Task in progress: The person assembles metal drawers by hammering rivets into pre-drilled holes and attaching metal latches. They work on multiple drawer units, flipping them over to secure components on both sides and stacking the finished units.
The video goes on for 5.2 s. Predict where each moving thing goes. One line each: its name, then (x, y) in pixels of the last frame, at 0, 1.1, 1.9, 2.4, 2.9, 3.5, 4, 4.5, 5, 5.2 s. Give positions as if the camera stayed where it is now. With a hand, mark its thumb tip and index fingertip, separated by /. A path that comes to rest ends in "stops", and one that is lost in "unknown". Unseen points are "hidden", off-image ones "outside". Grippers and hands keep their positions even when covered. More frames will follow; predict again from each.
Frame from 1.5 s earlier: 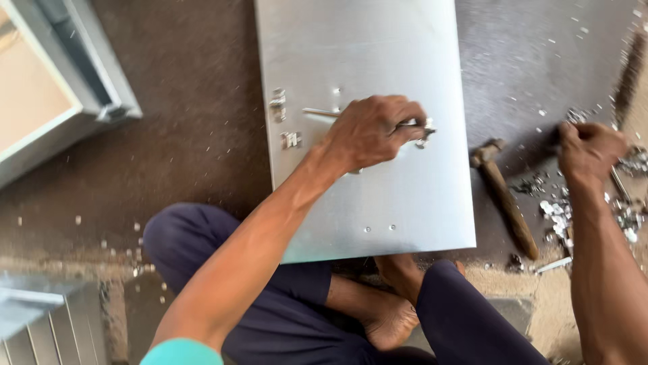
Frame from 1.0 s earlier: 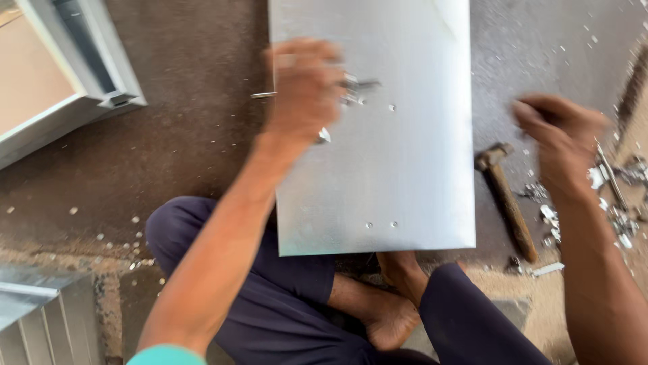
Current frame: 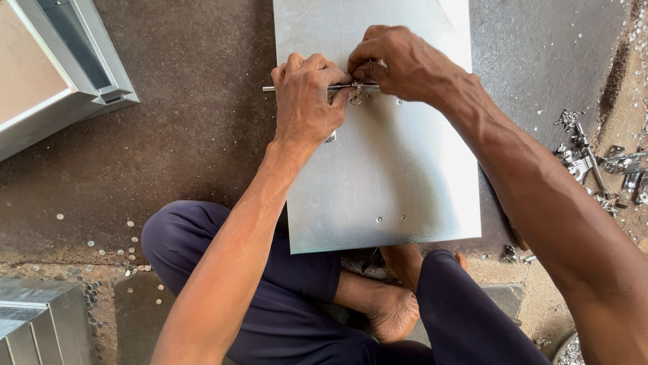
metal drawer panel with latch: (377, 106) (377, 106) (377, 106) (372, 102) (528, 81) (387, 87) (355, 45) (355, 38) (336, 86) (335, 88)
metal sliding bolt latch: (336, 88) (336, 94) (333, 93) (349, 92) (393, 138) (442, 188) (403, 142) (387, 125) (369, 206) (380, 202)
wooden-handled hammer: (503, 215) (503, 215) (503, 215) (503, 215) (503, 215) (503, 215) (503, 215) (503, 215) (519, 215) (528, 213)
metal anvil block: hidden hidden hidden hidden (342, 211) (386, 201) (423, 192) hidden hidden hidden
left hand: (350, 93)/(349, 83) (348, 98)/(351, 86) (344, 98)/(349, 88) (343, 180)/(336, 105) (559, 233)/outside (363, 177)/(372, 161) (325, 97)/(362, 84) (330, 68)/(367, 58) (337, 158)/(356, 148) (341, 149)/(364, 139)
right hand: (359, 71)/(354, 69) (362, 101)/(370, 86) (356, 100)/(373, 76) (390, 97)/(389, 74) unknown

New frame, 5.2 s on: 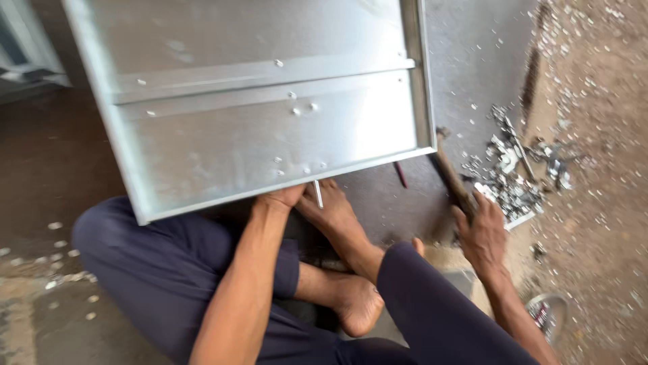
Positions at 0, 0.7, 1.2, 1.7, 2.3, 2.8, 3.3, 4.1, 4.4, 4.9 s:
metal drawer panel with latch: (265, 86) (279, 79) (276, 79) (280, 73) (340, 74) (324, 62) (329, 54) (318, 60) (241, 31) outside
metal sliding bolt latch: (318, 193) (319, 178) (316, 183) (318, 178) (364, 184) (359, 181) (351, 177) (351, 177) (317, 152) hidden
wooden-handled hammer: (454, 185) (375, 133) (365, 120) (542, 208) (440, 105) (417, 92) (365, 120) (375, 162) (355, 185) (426, 204)
left hand: (271, 145)/(293, 132) (306, 143)/(303, 139) (304, 147)/(296, 135) (302, 140)/(303, 134) (317, 144)/(330, 140) (353, 179)/(369, 146) (293, 134)/(348, 115) (288, 142)/(341, 116) (279, 118)/(290, 98) outside
right hand: (462, 201)/(476, 190) (404, 191)/(397, 198) (306, 189)/(296, 177) (317, 186)/(312, 177) (419, 167)/(441, 159) (411, 160)/(426, 159) (361, 170)/(363, 179) (293, 190)/(278, 177) (383, 213)/(392, 195) unknown

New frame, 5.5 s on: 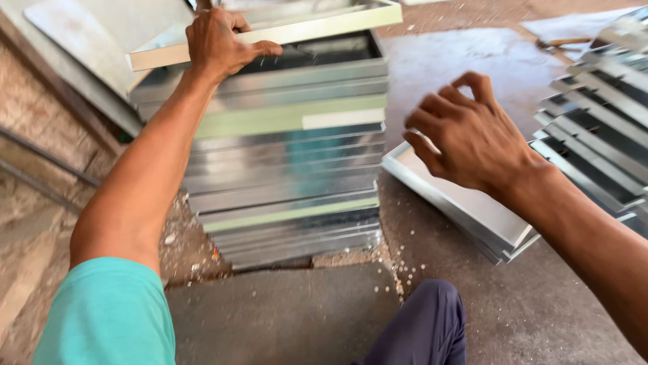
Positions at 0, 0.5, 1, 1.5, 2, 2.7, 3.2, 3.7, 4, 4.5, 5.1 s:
metal drawer panel with latch: (271, 27) (273, 48) (294, 68) hidden hidden hidden hidden hidden hidden hidden hidden
plain metal drawer panel: (461, 198) (461, 198) (461, 198) (497, 172) outside outside outside outside outside outside outside
left hand: (279, 49)/(242, 39) (272, 80)/(248, 63) (280, 94)/(260, 91) (324, 264)/(326, 256) outside outside outside/(638, 352) outside outside outside outside
right hand: (410, 141)/(415, 128) (398, 102)/(406, 73) (401, 98)/(402, 58) (486, 224)/(503, 194) outside outside outside outside outside outside outside

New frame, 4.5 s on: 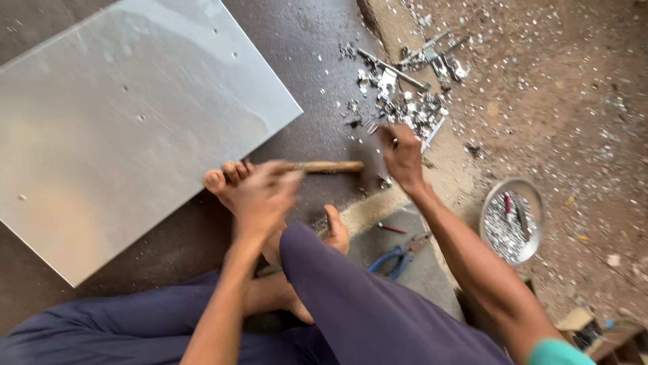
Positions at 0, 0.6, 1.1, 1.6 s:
small metal latch fittings: hidden (331, 181) (316, 172) (301, 163)
left hand: (291, 174)/(284, 168) (338, 148)/(347, 156) (345, 158)/(344, 157) (297, 162)/(299, 153)
right hand: (371, 145)/(371, 136) (382, 142)/(388, 133) (428, 105)/(430, 114) (325, 185)/(327, 162)

